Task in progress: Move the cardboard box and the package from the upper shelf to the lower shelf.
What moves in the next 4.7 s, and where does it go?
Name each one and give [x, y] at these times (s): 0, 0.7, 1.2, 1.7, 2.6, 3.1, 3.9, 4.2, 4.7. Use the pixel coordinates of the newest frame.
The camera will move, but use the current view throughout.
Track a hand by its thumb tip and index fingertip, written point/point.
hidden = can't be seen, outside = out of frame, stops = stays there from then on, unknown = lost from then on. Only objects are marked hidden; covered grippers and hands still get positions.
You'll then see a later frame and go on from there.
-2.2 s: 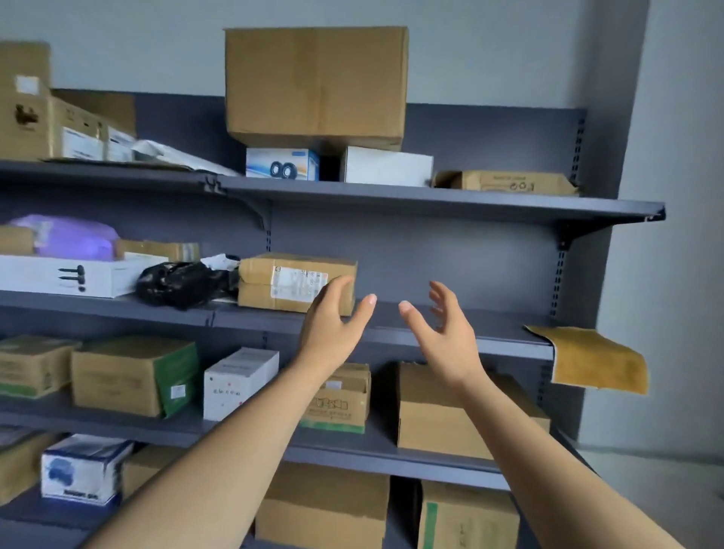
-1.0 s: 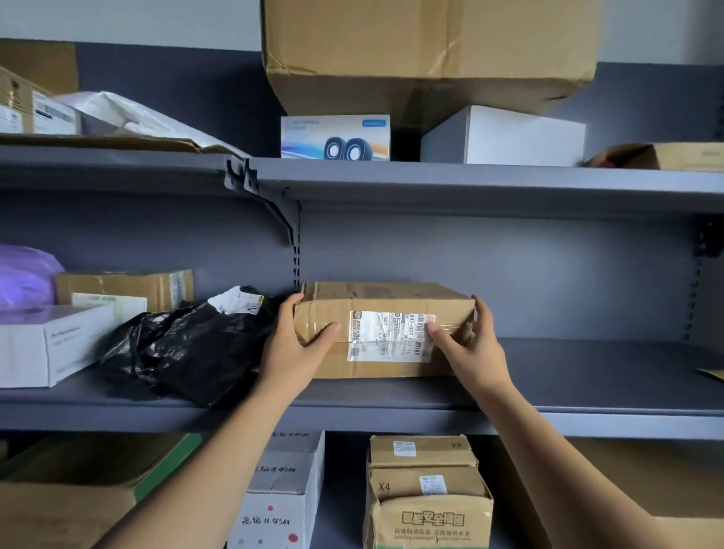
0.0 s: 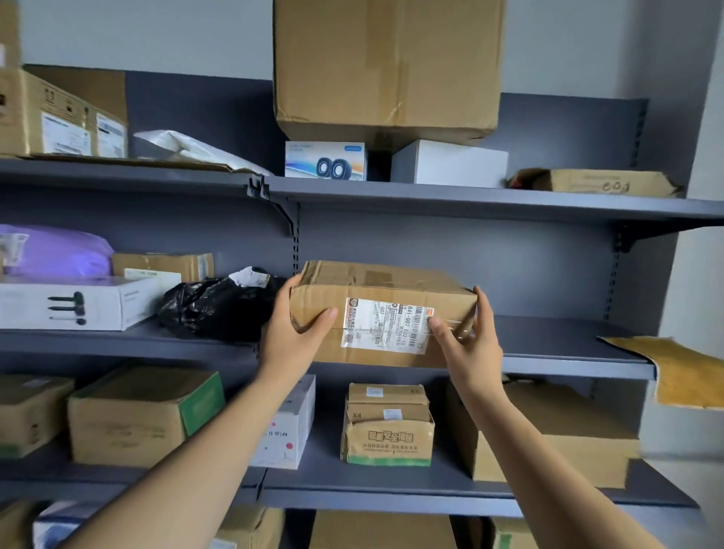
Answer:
brown cardboard box with white shipping label: [382, 316] outside outside outside outside stops
left hand: [333, 310]/[303, 275] outside outside outside outside outside [286, 361]/[263, 319] [199, 339]/[182, 311] [172, 290]/[165, 272]
right hand: [433, 317]/[476, 286] outside outside outside outside outside [348, 357]/[401, 299] [282, 335]/[335, 291] [230, 302]/[259, 284]

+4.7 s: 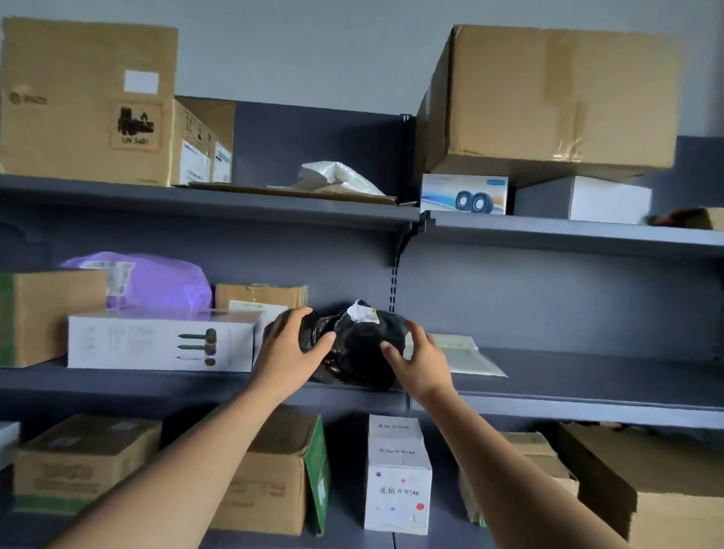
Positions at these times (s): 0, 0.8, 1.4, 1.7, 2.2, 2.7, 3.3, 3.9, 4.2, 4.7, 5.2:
large black plastic mailer bag: [356, 344] [358, 346] [355, 347] [353, 345] [363, 375] [359, 476] outside outside outside outside outside
left hand: [330, 331]/[311, 310] [337, 338]/[327, 314] [337, 342]/[327, 315] [336, 344]/[327, 316] [344, 374]/[329, 338] [342, 482]/[318, 431] outside outside outside outside outside
right hand: [384, 344]/[403, 324] [377, 347]/[393, 333] [371, 347]/[381, 336] [370, 346]/[380, 336] [383, 372]/[394, 354] [394, 478]/[406, 448] outside outside outside outside outside

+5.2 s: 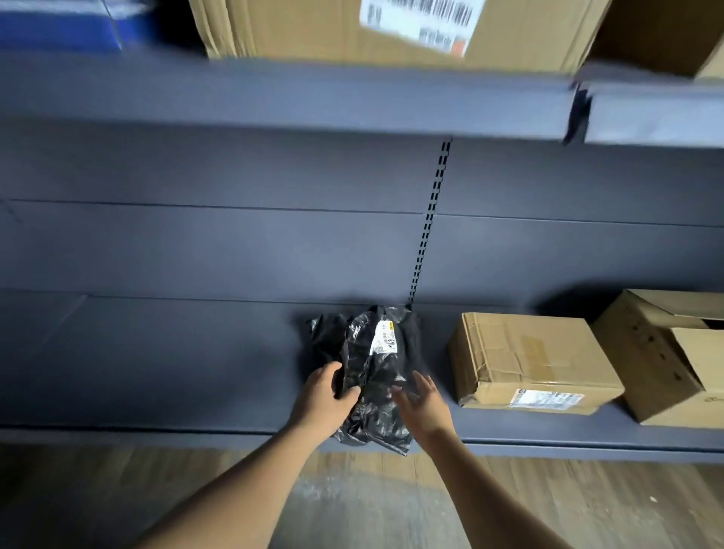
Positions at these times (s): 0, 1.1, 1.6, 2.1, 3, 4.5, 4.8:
large black plastic mailer bag: [369, 374] hidden hidden hidden hidden [345, 365] [345, 365]

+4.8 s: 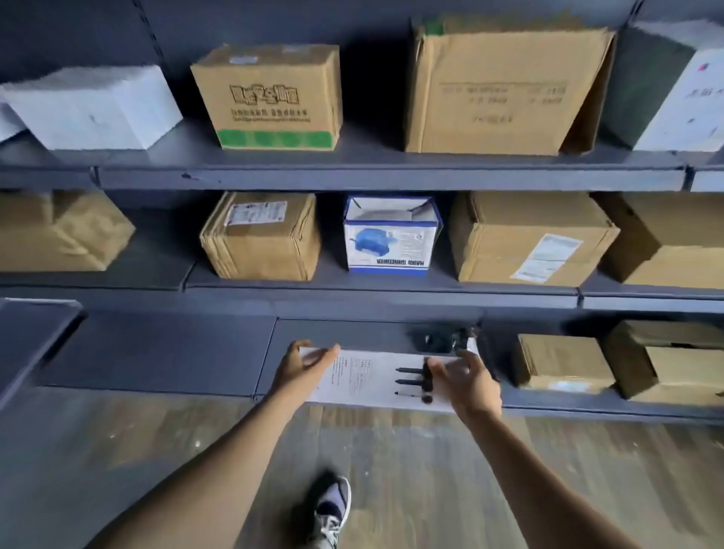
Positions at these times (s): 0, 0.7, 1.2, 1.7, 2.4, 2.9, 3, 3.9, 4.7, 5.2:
long white product box: [379, 379] [365, 375] [367, 364] stops
left hand: [337, 345]/[314, 344] [342, 366]/[330, 356] [344, 373]/[332, 355] [352, 372]/[339, 356] [369, 152]/[328, 138] unknown
right hand: [429, 357]/[455, 353] [390, 374]/[404, 365] [389, 379]/[393, 365] [384, 377]/[392, 360] [394, 161]/[426, 150] unknown

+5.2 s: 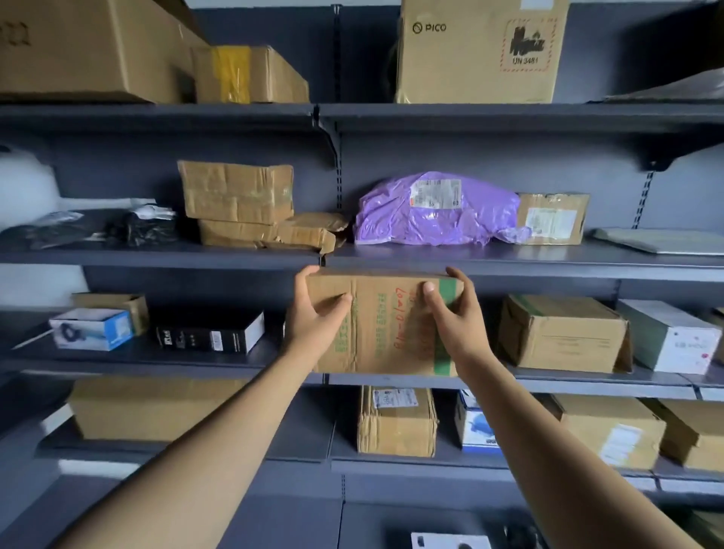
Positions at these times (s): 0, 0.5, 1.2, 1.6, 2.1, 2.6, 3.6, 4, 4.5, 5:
cardboard box with green stripe and red writing: [382, 324] [365, 523] outside [352, 548] stops
worn cardboard box with clear tape: [236, 192] [236, 192] [236, 192] [236, 192] [236, 192] [236, 192] [236, 192] [240, 196] [234, 192] [189, 247]
left hand: [347, 296]/[322, 270] [337, 484]/[317, 463] outside/[322, 541] outside/[328, 543] outside/[328, 537] [334, 483]/[324, 477] [218, 204]/[207, 194] [199, 170]/[175, 153] [197, 179]/[167, 163] [153, 232]/[121, 200]
right hand: [423, 282]/[440, 268] [389, 479]/[404, 475] outside/[382, 546] outside/[377, 546] outside/[378, 541] [349, 490]/[363, 484] [279, 201]/[299, 186] [250, 171]/[276, 156] [236, 178]/[264, 160] [203, 228]/[245, 205]

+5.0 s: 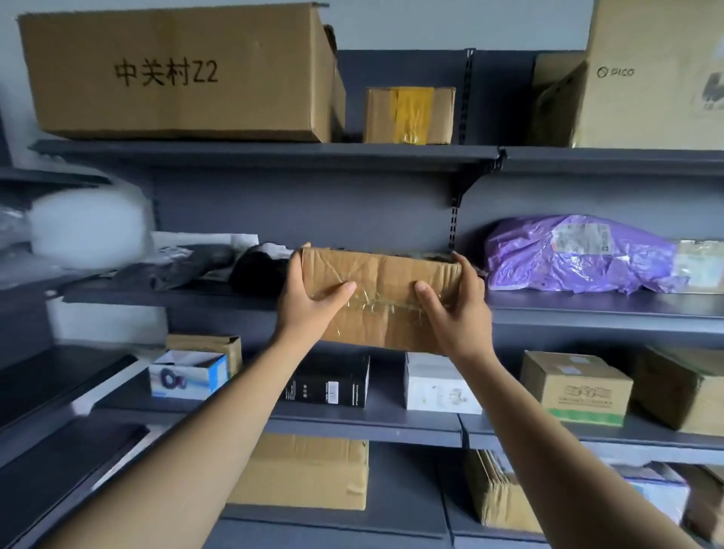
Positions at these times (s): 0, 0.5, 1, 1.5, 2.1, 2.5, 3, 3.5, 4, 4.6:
worn cardboard box with clear tape: [380, 300] outside outside outside outside outside outside hidden hidden hidden
left hand: [352, 284]/[308, 246] [338, 523]/[295, 483] outside outside outside outside [325, 416]/[312, 397] [249, 289]/[242, 271] [183, 245]/[179, 234] [248, 265]/[253, 247]
right hand: [418, 282]/[452, 256] [396, 524]/[424, 496] outside outside outside outside [353, 421]/[368, 406] [303, 278]/[324, 259] [232, 245]/[257, 231] [251, 263]/[274, 242]

